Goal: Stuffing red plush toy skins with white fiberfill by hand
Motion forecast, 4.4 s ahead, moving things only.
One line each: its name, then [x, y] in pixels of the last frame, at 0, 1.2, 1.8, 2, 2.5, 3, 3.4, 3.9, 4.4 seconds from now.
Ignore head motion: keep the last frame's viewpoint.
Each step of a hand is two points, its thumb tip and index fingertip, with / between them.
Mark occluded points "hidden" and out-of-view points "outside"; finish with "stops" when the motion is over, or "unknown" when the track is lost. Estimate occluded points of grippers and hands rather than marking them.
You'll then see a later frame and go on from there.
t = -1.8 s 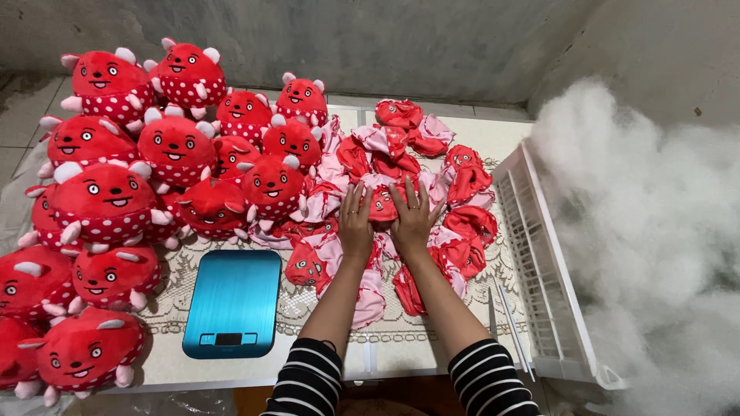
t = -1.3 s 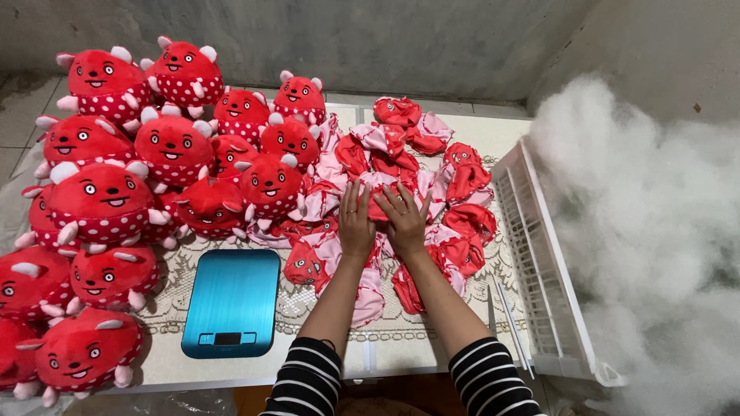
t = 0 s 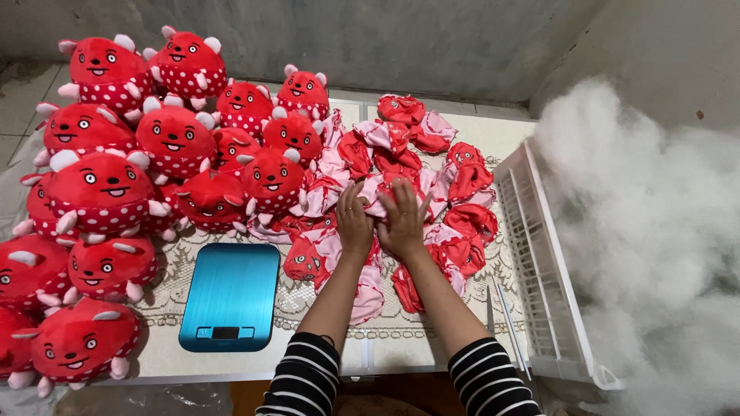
left hand: [364, 203]/[366, 207] [363, 203]/[375, 185] [365, 204]/[370, 182] [372, 204]/[377, 185] [362, 204]/[368, 192] [364, 202]/[369, 185] [355, 202]/[362, 181] [360, 200]/[367, 191] [356, 201]/[359, 193]
right hand: [381, 216]/[377, 191] [377, 205]/[390, 200] [388, 202]/[393, 187] [375, 211]/[388, 185] [374, 209]/[390, 183] [389, 206]/[400, 200] [366, 219]/[372, 201] [362, 225]/[366, 205] [373, 219]/[380, 202]

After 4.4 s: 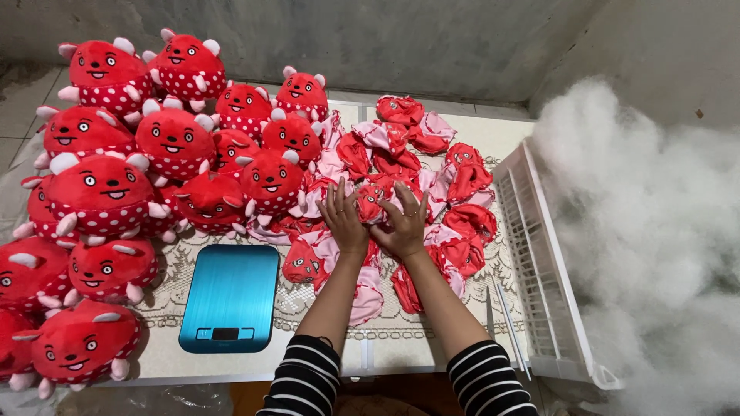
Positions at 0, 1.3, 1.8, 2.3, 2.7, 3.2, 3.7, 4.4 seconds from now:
red and pink unstuffed plush skin: [377, 201] [386, 197] [390, 192] [391, 195] [391, 199] [387, 200] [388, 197] [383, 204]
left hand: [355, 201]/[358, 193] [382, 209]/[386, 195] [375, 202]/[366, 187] [378, 207]/[378, 193] [370, 205]/[379, 192] [364, 210]/[379, 189] [377, 219]/[375, 185] [369, 209]/[373, 203]
right hand: [372, 219]/[379, 202] [391, 202]/[389, 186] [407, 198]/[406, 197] [399, 202]/[413, 187] [401, 200]/[403, 207] [392, 203]/[387, 204] [396, 199]/[401, 198] [383, 211]/[386, 193]

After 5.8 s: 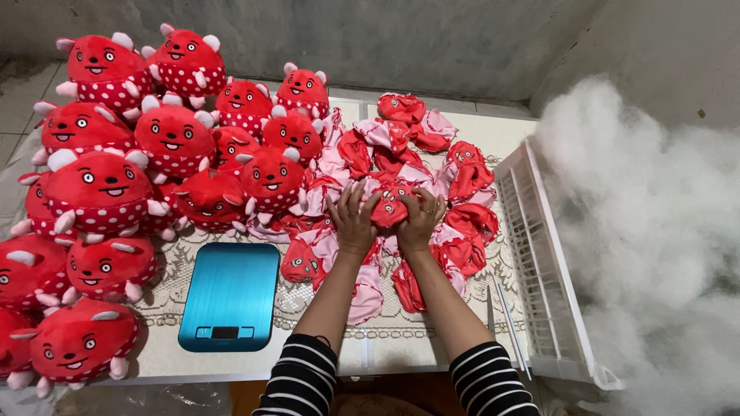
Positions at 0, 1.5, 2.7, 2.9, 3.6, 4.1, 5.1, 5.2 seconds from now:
left hand: [368, 204]/[379, 190] [386, 211]/[379, 187] [373, 203]/[368, 200] [373, 203]/[368, 201] [376, 206]/[376, 201] [380, 218]/[387, 203] [371, 203]/[374, 195] [382, 203]/[385, 194]
right hand: [396, 198]/[399, 197] [395, 199]/[394, 187] [379, 209]/[377, 197] [380, 213]/[380, 204] [379, 215]/[380, 206] [399, 199]/[395, 194] [380, 209]/[382, 206] [391, 202]/[393, 196]

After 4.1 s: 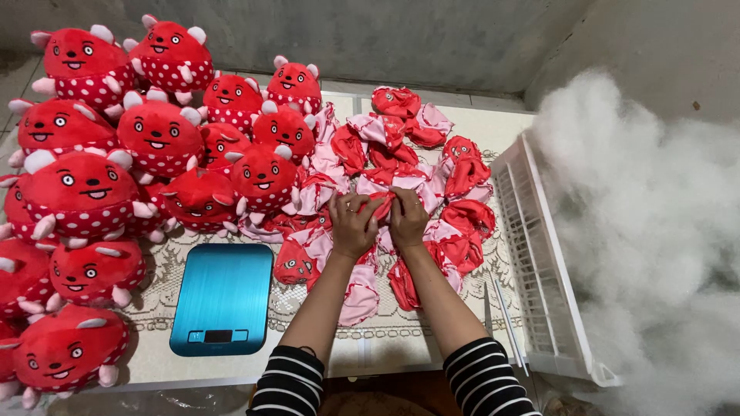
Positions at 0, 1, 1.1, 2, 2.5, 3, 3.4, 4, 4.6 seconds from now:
left hand: [376, 216]/[383, 200] [367, 200]/[369, 192] [378, 200]/[381, 191] [385, 210]/[382, 206] [373, 201]/[373, 196] [379, 208]/[377, 202] [368, 189]/[367, 184] [385, 199]/[385, 193] [379, 201]/[377, 194]
right hand: [395, 196]/[391, 191] [376, 207]/[377, 203] [387, 199]/[389, 193] [396, 200]/[393, 194] [381, 204]/[388, 205] [389, 201]/[394, 203] [383, 206]/[382, 195] [394, 199]/[399, 200] [390, 200]/[393, 196]

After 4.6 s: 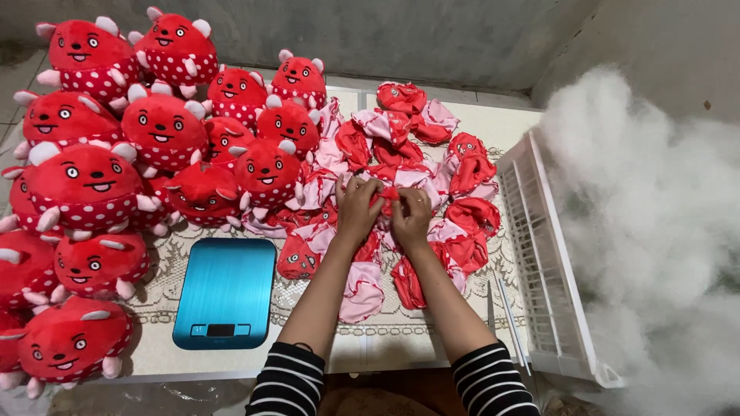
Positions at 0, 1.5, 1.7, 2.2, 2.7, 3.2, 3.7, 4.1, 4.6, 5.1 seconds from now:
left hand: [382, 197]/[379, 190] [386, 197]/[390, 184] [382, 195]/[380, 187] [389, 198]/[385, 192] [388, 206]/[383, 199] [388, 198]/[381, 195] [384, 181]/[376, 177] [384, 182]/[383, 170] [381, 197]/[380, 192] [369, 202]/[368, 191]

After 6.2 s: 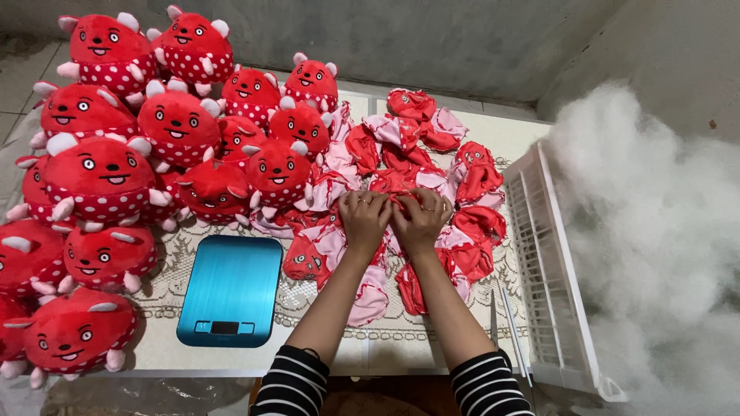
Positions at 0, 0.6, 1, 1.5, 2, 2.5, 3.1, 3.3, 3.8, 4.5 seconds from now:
left hand: [388, 200]/[387, 197] [379, 204]/[369, 194] [379, 208]/[381, 187] [379, 209]/[387, 191] [379, 209]/[388, 192] [373, 214]/[391, 203] [376, 211]/[388, 193] [372, 211]/[385, 186] [372, 209]/[388, 180] [374, 211]/[387, 194]
right hand: [395, 200]/[399, 197] [383, 203]/[392, 202] [386, 203]/[381, 183] [383, 209]/[371, 191] [381, 210]/[381, 182] [387, 215]/[374, 190] [384, 214]/[381, 186] [382, 214]/[392, 178] [385, 219]/[406, 180] [388, 215]/[391, 181]

